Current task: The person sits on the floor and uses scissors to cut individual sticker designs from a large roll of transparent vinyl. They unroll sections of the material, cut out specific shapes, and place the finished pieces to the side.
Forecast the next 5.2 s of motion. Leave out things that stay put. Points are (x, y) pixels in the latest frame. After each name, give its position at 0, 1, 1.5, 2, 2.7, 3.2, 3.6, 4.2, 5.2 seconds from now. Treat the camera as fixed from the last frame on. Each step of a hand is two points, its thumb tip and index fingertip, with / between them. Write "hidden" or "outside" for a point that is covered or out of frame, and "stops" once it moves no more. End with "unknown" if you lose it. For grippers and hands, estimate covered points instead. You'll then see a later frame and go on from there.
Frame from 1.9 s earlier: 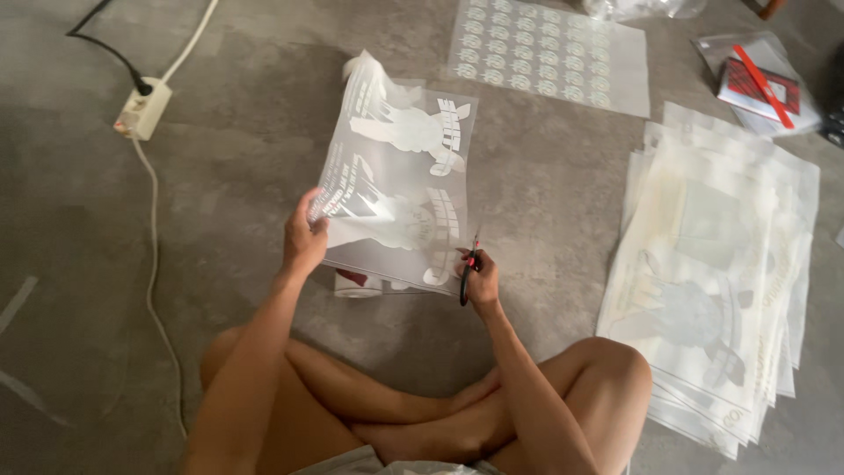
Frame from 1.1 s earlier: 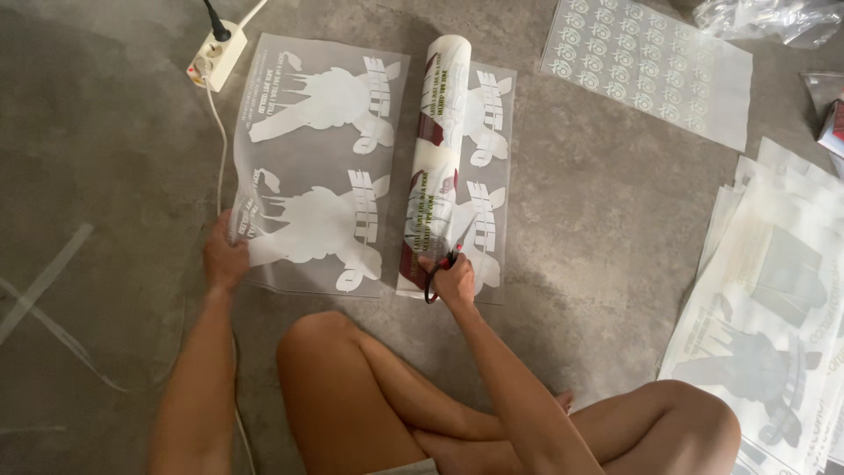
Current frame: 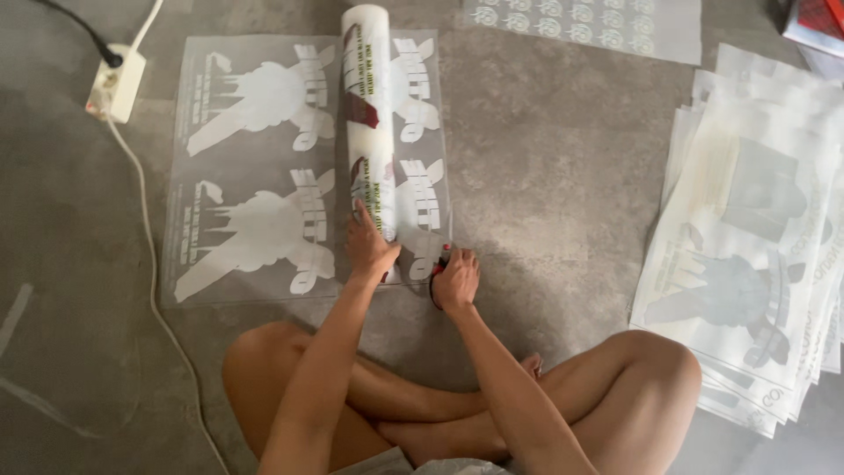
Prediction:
red and black scissors: (442, 261) (582, 241) (534, 239) (472, 254) (506, 260) (526, 255) (531, 273) (524, 328) (489, 359)
roll of printed vinyl: (371, 142) (524, 171) (523, 165) (471, 158) (431, 154) (380, 145) (377, 158) stops
clear vinyl sheet with two white figures: hidden hidden hidden (564, 187) (543, 177) (554, 165) (547, 167) stops
left hand: (397, 244)/(355, 201) (562, 266)/(529, 220) (515, 254)/(485, 250) (475, 260)/(450, 239) (465, 286)/(442, 238) (403, 260)/(385, 232) (393, 295)/(384, 260) (436, 307)/(425, 286) (442, 266)/(433, 277)
right hand: (439, 268)/(451, 262) (578, 247)/(583, 245) (529, 234)/(533, 229) (465, 256)/(469, 253) (494, 273)/(510, 267) (513, 265)/(528, 261) (512, 268)/(518, 262) (517, 320)/(504, 317) (481, 345)/(467, 352)

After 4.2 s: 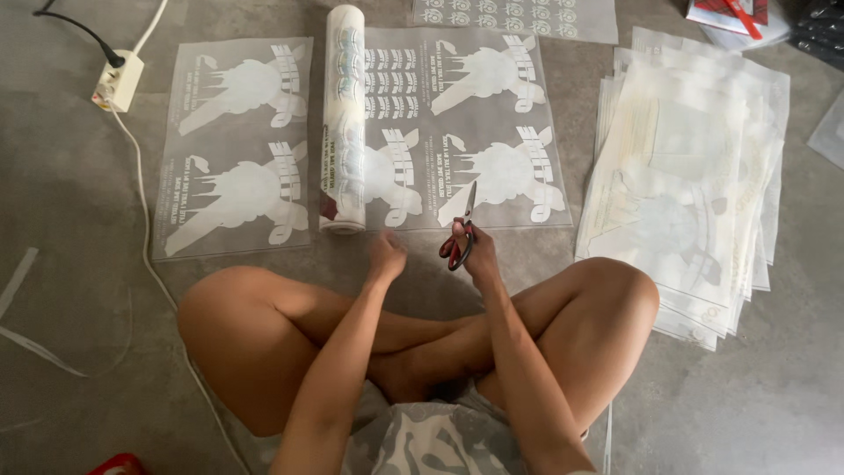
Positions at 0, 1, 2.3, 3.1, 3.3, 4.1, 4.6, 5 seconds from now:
red and black scissors: (464, 231) (440, 267) (441, 275) (435, 268) (436, 268) (433, 261) (432, 262) (432, 255)
left hand: (403, 250)/(394, 234) (404, 209)/(401, 229) (427, 235)/(428, 240) (424, 232)/(426, 243) (424, 233)/(426, 241) (424, 229)/(416, 241) stops
right hand: (455, 219)/(450, 228) (431, 253)/(423, 266) (437, 270)/(433, 273) (433, 263)/(430, 263) (434, 264)/(432, 264) (433, 258)/(428, 256) (431, 260)/(424, 258) (430, 251)/(421, 250)

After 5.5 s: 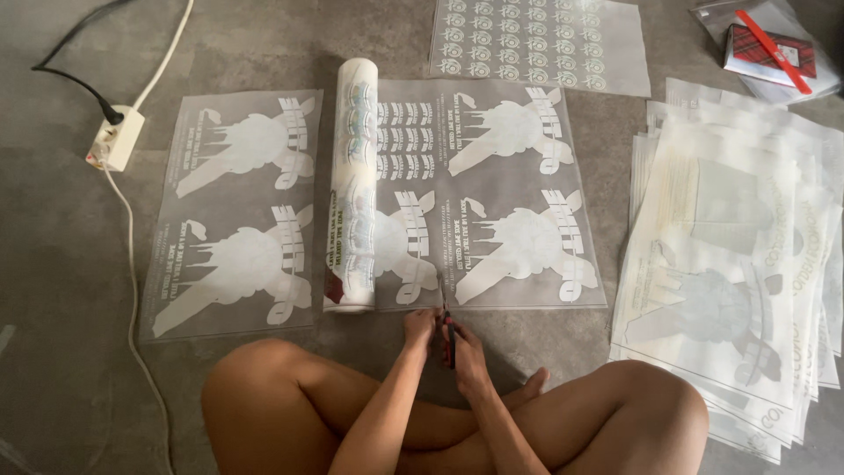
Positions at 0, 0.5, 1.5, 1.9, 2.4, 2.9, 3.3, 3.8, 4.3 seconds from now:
red and black scissors: (447, 330) (446, 321) (448, 282) (448, 278) (447, 272) (448, 274) (446, 276) (445, 269) (443, 256)
left hand: (440, 312)/(440, 316) (443, 313)/(444, 315) (441, 314)/(444, 320) (443, 318)/(444, 331) (468, 334)/(446, 292) (469, 339)/(450, 304) stops
right hand: (446, 327)/(438, 329) (445, 317)/(440, 318) (443, 276)/(442, 278) (445, 276)/(441, 279) (444, 274)/(440, 277) (446, 275)/(440, 277) (443, 279)/(440, 278) (442, 270)/(439, 269) (439, 254)/(435, 255)

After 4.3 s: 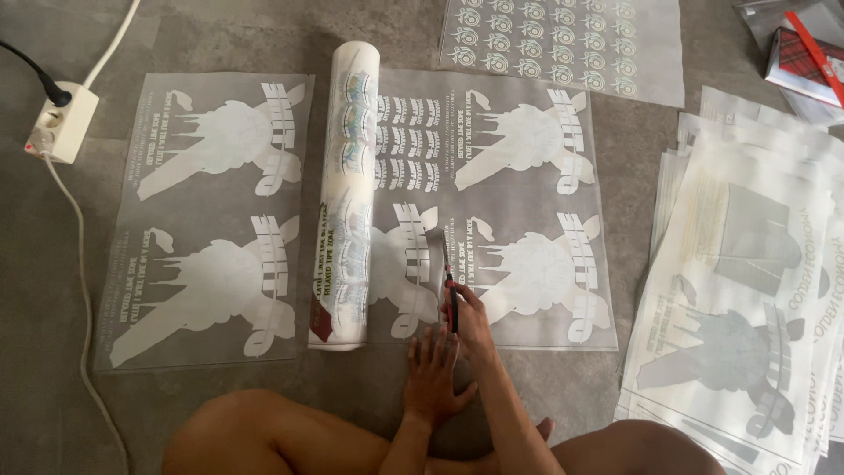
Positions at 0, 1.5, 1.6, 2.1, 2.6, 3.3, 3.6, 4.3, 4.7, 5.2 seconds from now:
red and black scissors: (451, 290) (447, 198) (446, 194) (443, 161) (445, 129) (473, 124) (563, 222) (584, 332) (553, 338) (377, 328)
clear vinyl sheet with two white figures: (526, 208) (526, 208) (526, 208) (526, 208) (526, 208) (526, 208) (526, 208) (535, 219) (509, 220) (239, 231)
left hand: (476, 384)/(455, 336) (473, 381)/(455, 334) (473, 383)/(454, 334) (476, 377)/(454, 334) (455, 347)/(456, 338) (478, 375)/(456, 338) (475, 380)/(459, 340) (483, 335)/(473, 314) (450, 285)/(415, 236) (121, 330)/(51, 311)
right hand: (447, 290)/(442, 288) (447, 199)/(440, 200) (446, 195)/(439, 196) (441, 162)/(436, 166) (444, 133)/(438, 133) (463, 121)/(459, 127) (557, 213)/(549, 223) (575, 326)/(577, 333) (539, 328)/(542, 338) (363, 343)/(373, 337)

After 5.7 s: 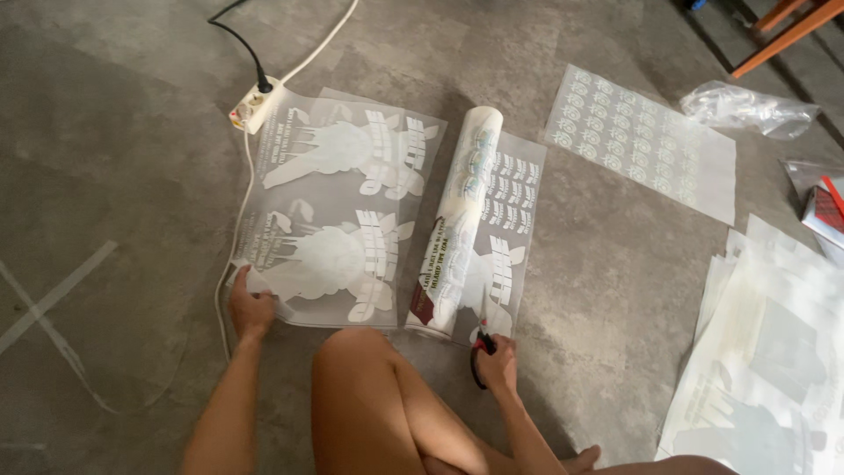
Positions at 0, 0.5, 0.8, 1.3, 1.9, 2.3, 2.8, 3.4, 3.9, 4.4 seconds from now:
red and black scissors: (481, 340) (490, 336) (494, 345) (572, 340) (565, 346) (549, 356) (582, 345) (581, 343) (571, 347) (564, 353)
roll of printed vinyl: (456, 220) (462, 219) (454, 216) (504, 242) (544, 263) (517, 253) (468, 224) (467, 217) (475, 212) (466, 208)
left hand: (265, 290)/(249, 265) (472, 302)/(436, 266) (472, 314)/(434, 259) (529, 341)/(507, 291) (526, 354)/(499, 325) (549, 371)/(542, 325) (453, 306)/(445, 281) (476, 326)/(452, 283) (480, 311)/(445, 270) (468, 308)/(429, 284)
right hand: (481, 349)/(485, 343) (492, 352)/(497, 343) (499, 355)/(500, 334) (563, 348)/(571, 351) (565, 352)/(570, 335) (547, 370)/(556, 361) (585, 360)/(587, 352) (579, 361)/(584, 352) (564, 360)/(574, 357) (555, 353)/(557, 347)

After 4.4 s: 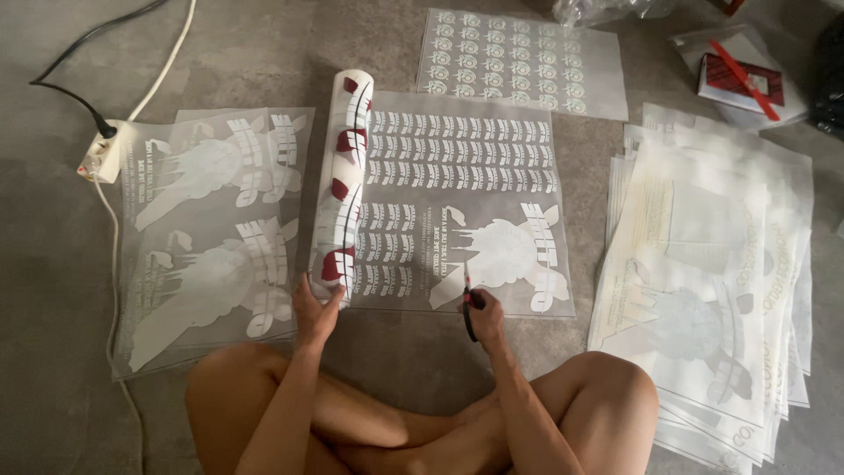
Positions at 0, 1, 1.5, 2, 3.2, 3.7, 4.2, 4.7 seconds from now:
red and black scissors: (470, 300) (444, 373) (433, 369) (417, 361) (418, 360) (415, 338) (418, 317) (419, 304)
left hand: (345, 288)/(306, 277) (396, 290)/(393, 304) (409, 304)/(398, 313) (410, 307)/(410, 323) (413, 310)/(414, 324) (410, 315)/(417, 316) stops
right hand: (459, 303)/(464, 296) (438, 370)/(434, 366) (429, 368)/(422, 371) (414, 358)/(406, 365) (417, 357)/(412, 355) (413, 334)/(405, 337) (413, 316)/(412, 319) (413, 303)/(414, 308)

